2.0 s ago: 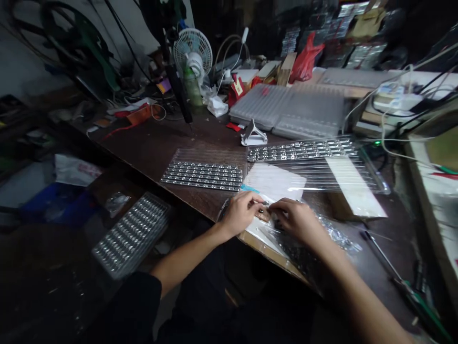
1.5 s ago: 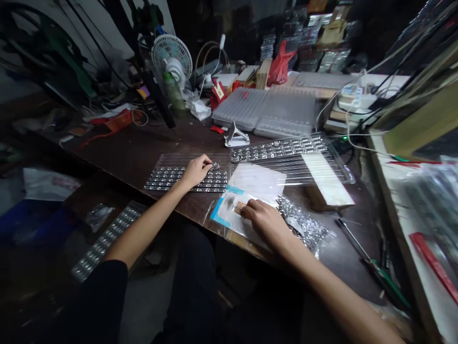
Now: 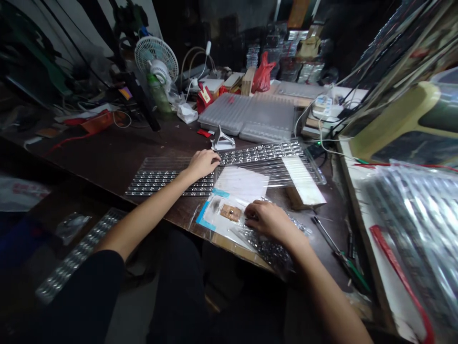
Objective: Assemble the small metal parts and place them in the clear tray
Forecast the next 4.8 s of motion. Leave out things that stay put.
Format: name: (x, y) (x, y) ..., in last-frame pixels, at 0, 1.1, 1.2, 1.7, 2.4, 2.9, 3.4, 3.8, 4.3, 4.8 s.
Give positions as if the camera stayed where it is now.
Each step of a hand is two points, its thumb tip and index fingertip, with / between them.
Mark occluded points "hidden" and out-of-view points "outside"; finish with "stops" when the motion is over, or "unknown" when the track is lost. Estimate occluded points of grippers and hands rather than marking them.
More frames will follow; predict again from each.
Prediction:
small shiny metal part: hidden (227, 201) (229, 209) (230, 212) (231, 204) (237, 211) (228, 199) (210, 166) hidden hidden
left hand: (218, 163)/(220, 163) (223, 201)/(226, 197) (225, 208)/(228, 206) (228, 212)/(230, 212) (228, 207)/(228, 204) (235, 212)/(234, 213) (223, 199)/(225, 197) (209, 165)/(211, 164) (218, 163)/(220, 162) (228, 178)/(228, 176)
right hand: (249, 220)/(247, 216) (249, 209)/(242, 208) (248, 210)/(241, 209) (239, 211)/(233, 211) (238, 215)/(238, 213) (246, 211)/(242, 212) (237, 209)/(231, 211) (232, 216)/(227, 216) (258, 221)/(255, 221) (255, 219)/(245, 219)

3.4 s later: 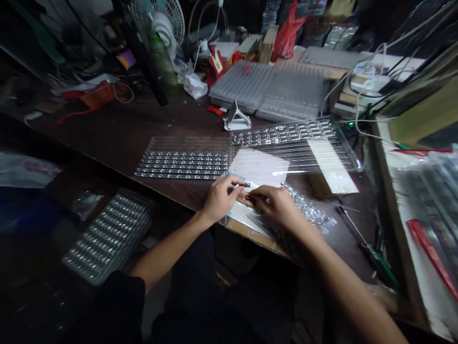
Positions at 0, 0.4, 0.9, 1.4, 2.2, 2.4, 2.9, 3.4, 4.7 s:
small shiny metal part: (246, 184) (224, 147) hidden hidden hidden hidden hidden hidden hidden
small shiny metal part: hidden hidden hidden (249, 158) (248, 198) (238, 187) (244, 189) (257, 198) (223, 150)
left hand: (241, 184)/(243, 182) (222, 146)/(225, 145) (233, 144)/(235, 143) (246, 161)/(247, 159) (244, 197)/(249, 197) (238, 190)/(241, 190) (242, 192)/(243, 189) (252, 198)/(252, 199) (220, 148)/(222, 149)
right hand: (255, 195)/(248, 197) (249, 202)/(243, 202) (278, 209)/(274, 209) (275, 207)/(264, 205) (258, 196)/(249, 195) (254, 196)/(244, 195) (255, 199)/(252, 195) (266, 206)/(264, 205) (252, 201)/(245, 202)

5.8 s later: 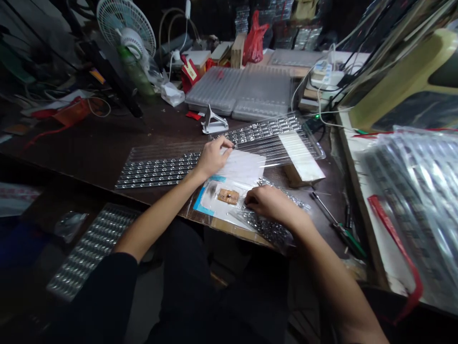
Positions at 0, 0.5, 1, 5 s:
small shiny metal part: (234, 147) (228, 195) (228, 195) hidden
left hand: (229, 151)/(231, 149) (224, 193)/(228, 192) (224, 195)/(230, 193) (202, 152)/(199, 151)
right hand: (252, 203)/(248, 206) (245, 189)/(241, 190) (240, 189)/(234, 190) unknown

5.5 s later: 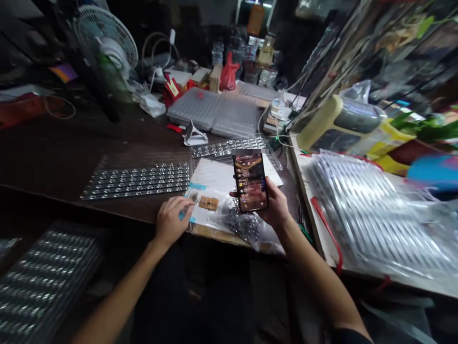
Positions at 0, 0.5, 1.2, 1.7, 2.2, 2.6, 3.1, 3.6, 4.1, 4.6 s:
right hand: (261, 176)/(240, 178) (255, 186)/(243, 178) (248, 194)/(242, 181) (247, 194)/(242, 182) (259, 176)/(242, 176) (266, 174)/(246, 171) (260, 176)/(241, 173) (256, 177)/(237, 175) stops

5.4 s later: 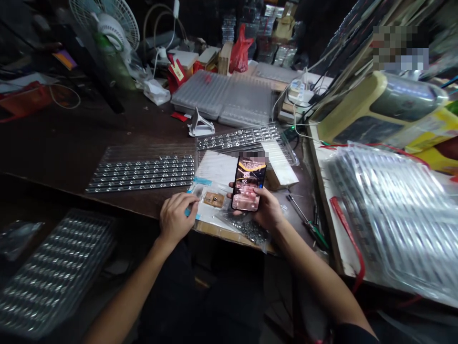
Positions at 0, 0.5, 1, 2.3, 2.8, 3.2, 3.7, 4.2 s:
black smartphone: (249, 183) (250, 185) (251, 185) (250, 185) (253, 183) (245, 181) (174, 127) hidden
left hand: (196, 202)/(198, 202) (196, 202)/(199, 202) (196, 202)/(198, 202) (196, 202)/(198, 202) (199, 198)/(203, 198) (261, 199)/(248, 159) (178, 141)/(172, 125) (183, 129)/(182, 119)
right hand: (252, 191)/(239, 177) (252, 186)/(238, 179) (253, 184)/(237, 181) (250, 196)/(240, 178) (266, 178)/(239, 177) (254, 189)/(236, 180) (241, 201)/(231, 201) (243, 208)/(238, 211)

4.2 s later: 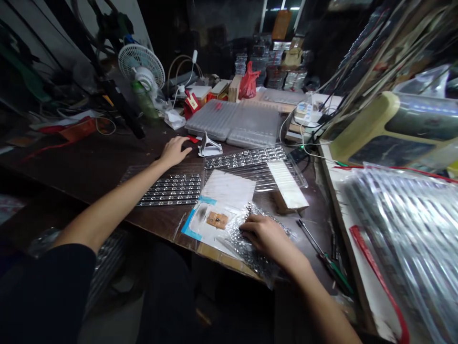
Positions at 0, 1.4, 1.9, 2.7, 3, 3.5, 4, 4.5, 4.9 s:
small shiny metal part: hidden hidden (207, 212) (214, 216) (217, 217) (217, 218) (209, 214) (224, 216) (225, 218)
left hand: (193, 150)/(193, 142) (189, 179)/(192, 180) (206, 210)/(207, 209) (211, 216)/(212, 213) (215, 218)/(216, 215) (215, 219)/(219, 217) (207, 217)/(209, 213) (223, 218)/(223, 217) (223, 218)/(222, 219)
right hand: (246, 231)/(240, 234) (236, 217)/(229, 219) (219, 222)/(217, 221) (246, 222)/(245, 222) (244, 220)/(242, 222) (233, 217)/(223, 217) (217, 223)/(211, 226) (244, 227)/(242, 226) (239, 217)/(238, 221)

